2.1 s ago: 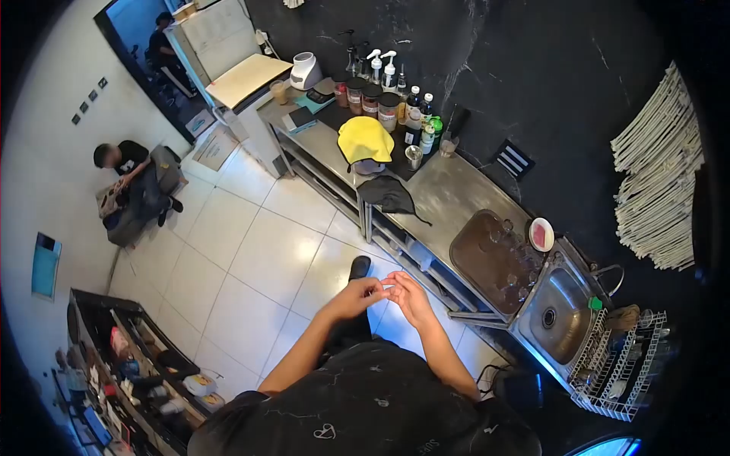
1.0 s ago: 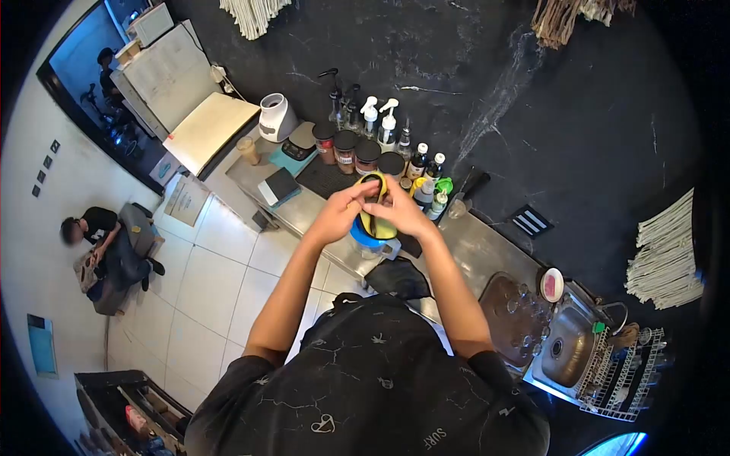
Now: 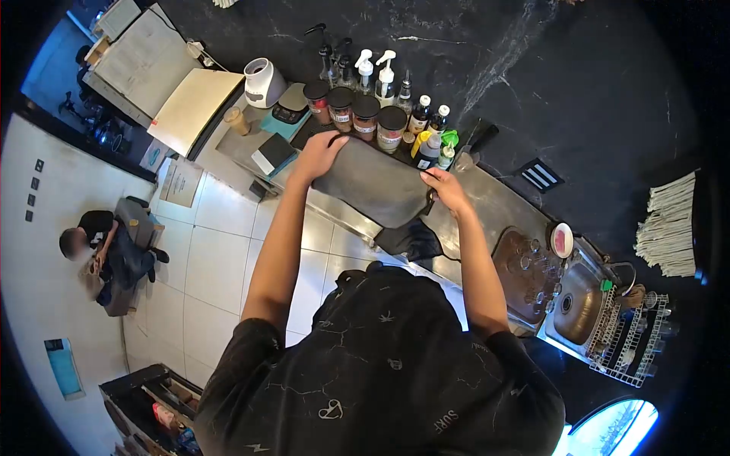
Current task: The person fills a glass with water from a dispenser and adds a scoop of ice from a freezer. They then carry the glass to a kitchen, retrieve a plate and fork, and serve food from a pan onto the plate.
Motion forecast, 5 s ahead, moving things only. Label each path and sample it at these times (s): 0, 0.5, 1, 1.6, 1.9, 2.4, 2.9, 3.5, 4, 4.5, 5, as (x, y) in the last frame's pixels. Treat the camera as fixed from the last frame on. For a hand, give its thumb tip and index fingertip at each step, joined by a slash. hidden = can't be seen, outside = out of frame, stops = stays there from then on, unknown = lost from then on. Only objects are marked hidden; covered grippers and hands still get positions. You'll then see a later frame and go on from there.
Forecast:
left hand: (345, 139)/(340, 138) (395, 181)/(395, 163) (370, 157)/(371, 145) (395, 169)/(400, 163) (393, 163)/(399, 160) (393, 168)/(397, 165) (388, 167)/(392, 163) (387, 164)/(390, 161) (388, 167)/(389, 160) (350, 272)/(343, 274) (406, 338)/(398, 342)
right hand: (421, 176)/(421, 178) (388, 200)/(401, 173) (386, 176)/(397, 151) (360, 181)/(366, 158) (359, 181)/(365, 161) (356, 183)/(357, 161) (355, 190)/(354, 167) (358, 185)/(359, 162) (352, 188)/(352, 171) (362, 285)/(363, 274) (447, 374)/(445, 367)

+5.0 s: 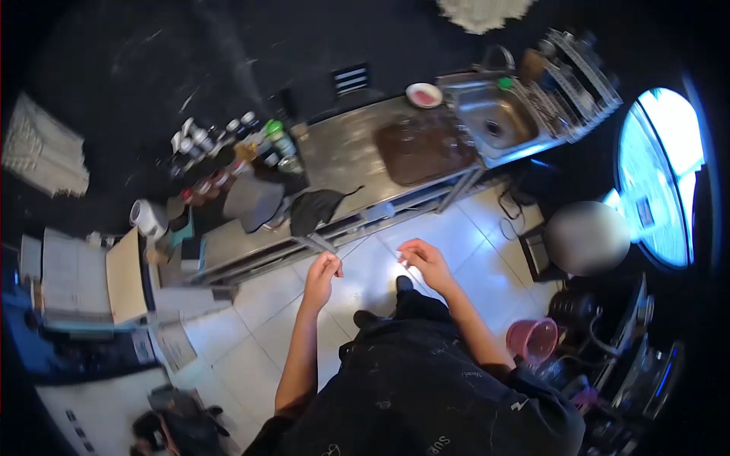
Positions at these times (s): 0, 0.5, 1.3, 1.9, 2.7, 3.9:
clear drinking glass: hidden (597, 62) (597, 62) (606, 64) (591, 141) (458, 299)
left hand: (336, 259)/(338, 269) (491, 180)/(486, 190) (593, 82)/(593, 83) (590, 76)/(591, 79) (612, 147)/(602, 119) (493, 307)/(464, 279)
right hand: (406, 254)/(401, 252) (544, 184)/(538, 181) (607, 63)/(610, 63) (604, 59)/(612, 64) (590, 140)/(582, 132) (686, 283)/(686, 306)

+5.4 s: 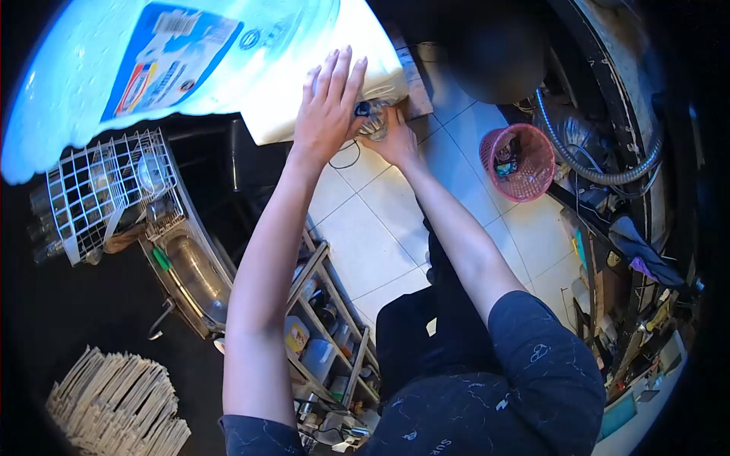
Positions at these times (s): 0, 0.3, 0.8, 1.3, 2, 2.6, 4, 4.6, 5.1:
clear drinking glass: (372, 123) (369, 113) stops
right hand: (362, 140)/(387, 107) (361, 126)/(382, 91) stops

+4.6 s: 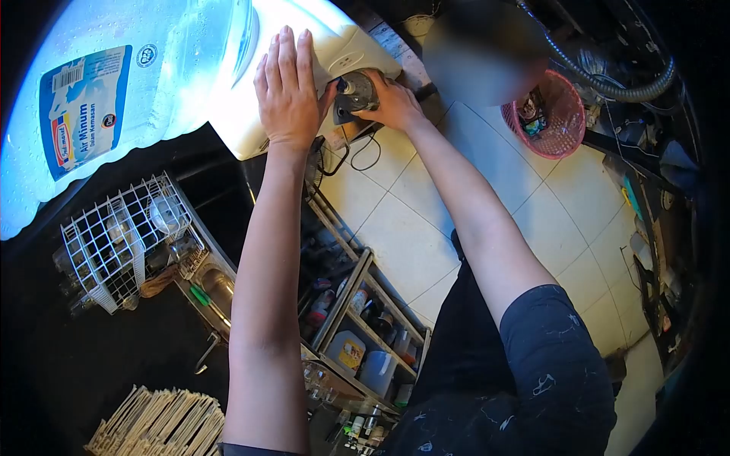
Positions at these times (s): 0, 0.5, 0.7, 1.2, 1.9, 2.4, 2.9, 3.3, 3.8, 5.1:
clear drinking glass: (357, 92) (357, 93) (357, 95) (411, 152) (460, 453) outside outside (443, 452) (443, 449) (438, 443)
left hand: (336, 81)/(306, 31) (333, 81)/(306, 30) (340, 92)/(303, 30) (357, 157)/(325, 92) outside/(476, 452) outside outside outside (455, 455)/(451, 454) outside
right hand: (359, 113)/(367, 69) (360, 112)/(365, 68) (362, 115)/(364, 70) (413, 188)/(411, 127) (474, 455)/(447, 455) outside outside (450, 455)/(439, 454) (449, 451)/(438, 450) (429, 448)/(418, 448)

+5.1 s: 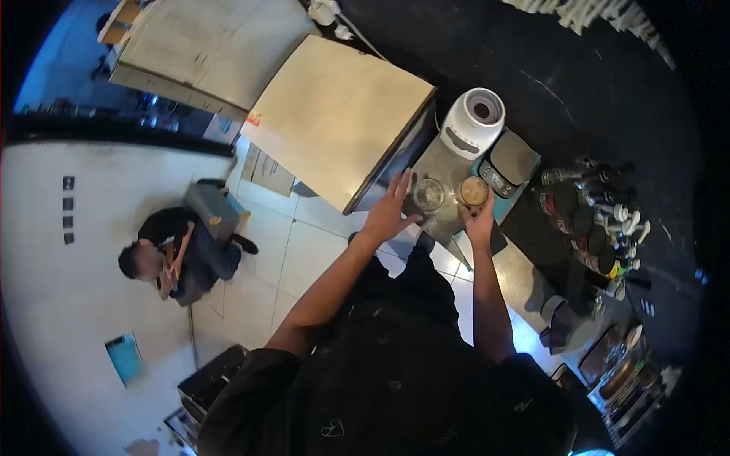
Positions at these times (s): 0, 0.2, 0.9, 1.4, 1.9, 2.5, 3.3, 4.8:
cream chest freezer lid: (339, 120) (339, 120) (322, 115) (281, 83) (299, 34) (315, 33) stops
metal ice scoop: hidden hidden hidden hidden (262, 146) (342, 132) (346, 134) (331, 138)
left hand: (412, 215)/(400, 171) (310, 190)/(298, 181) (302, 188)/(301, 188) (242, 129)/(249, 145) (259, 127)/(273, 125) (291, 134)/(290, 133) (291, 134)/(292, 138) (292, 137)/(290, 143)
right hand: (463, 208)/(488, 188) (469, 244)/(479, 226) (291, 226)/(291, 212) (254, 180)/(244, 155) (255, 107)/(247, 69) (344, 143)/(354, 145) (353, 133)/(356, 134) (345, 143)/(348, 147)

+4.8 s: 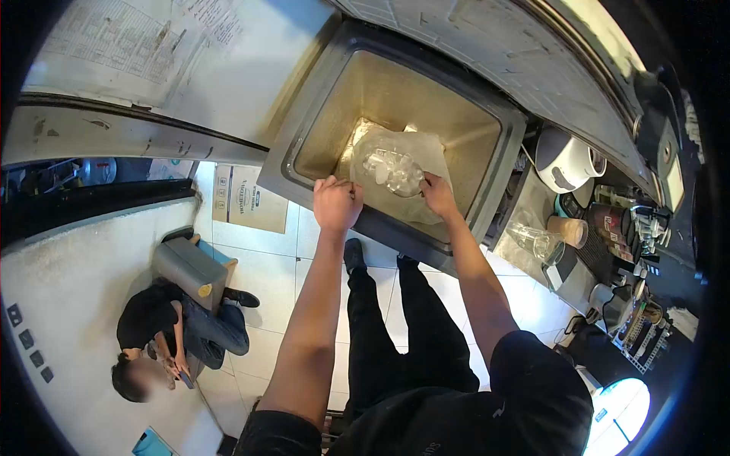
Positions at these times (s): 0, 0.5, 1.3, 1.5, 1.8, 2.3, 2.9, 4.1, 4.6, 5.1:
metal ice scoop: (396, 173) (439, 192) (566, 282) (563, 277) (561, 276) (561, 272) (564, 279) (562, 281) (560, 281) (541, 298)
left hand: (357, 185)/(352, 194) (360, 190)/(356, 191) (430, 271)/(429, 232) (431, 274)/(430, 232) (431, 270)/(428, 230) (433, 270)/(425, 227) (434, 269)/(425, 226) (435, 273)/(428, 229) (418, 259)/(417, 232) (341, 218)/(346, 196)
right hand: (422, 181)/(420, 183) (475, 215)/(470, 213) (575, 305)/(568, 304) (571, 296)/(567, 296) (572, 291)/(567, 290) (572, 287)/(567, 287) (573, 294)/(570, 290) (569, 297)/(563, 298) (563, 299)/(555, 303) (537, 316)/(528, 316)

